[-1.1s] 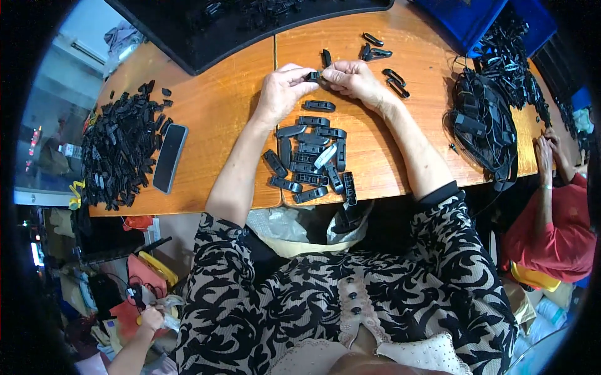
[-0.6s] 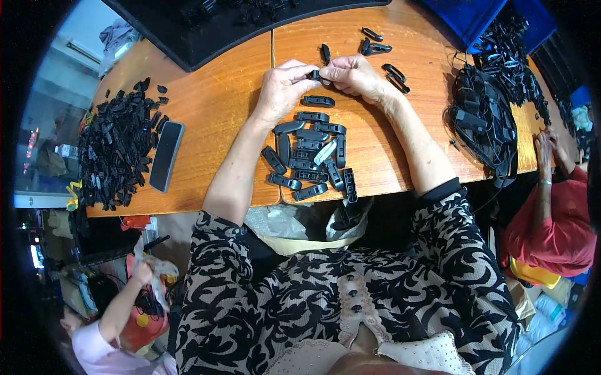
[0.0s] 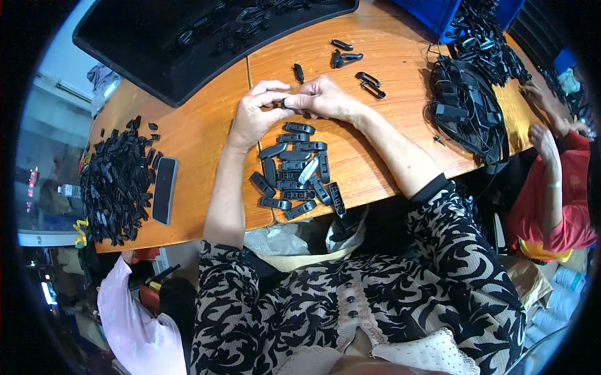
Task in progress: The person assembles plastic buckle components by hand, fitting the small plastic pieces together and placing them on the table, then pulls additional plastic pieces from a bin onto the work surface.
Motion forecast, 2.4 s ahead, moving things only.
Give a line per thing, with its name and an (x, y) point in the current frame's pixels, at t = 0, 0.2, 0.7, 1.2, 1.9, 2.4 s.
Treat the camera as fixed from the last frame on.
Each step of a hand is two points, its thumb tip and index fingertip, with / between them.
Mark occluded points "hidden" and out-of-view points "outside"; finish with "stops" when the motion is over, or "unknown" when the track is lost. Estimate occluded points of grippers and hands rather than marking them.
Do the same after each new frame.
black plastic buckle: (286, 103) (288, 111) (290, 126) stops
small black plastic clip piece: (299, 72) (294, 67) (324, 75) (324, 80) (315, 82) hidden
bunch of black plastic pieces: (246, 23) (246, 23) (246, 23) (249, 24) (285, 40) (283, 43)
left hand: (289, 112)/(291, 96) (283, 117)/(285, 102) (239, 57)/(231, 44) (185, 27)/(174, 30) (267, 23)/(255, 14) (259, 80)/(258, 69)
right hand: (284, 101)/(301, 113) (295, 87)/(291, 79) (324, 78)/(328, 70) (326, 83)/(324, 72) (320, 83)/(323, 76) (315, 74)/(316, 68)

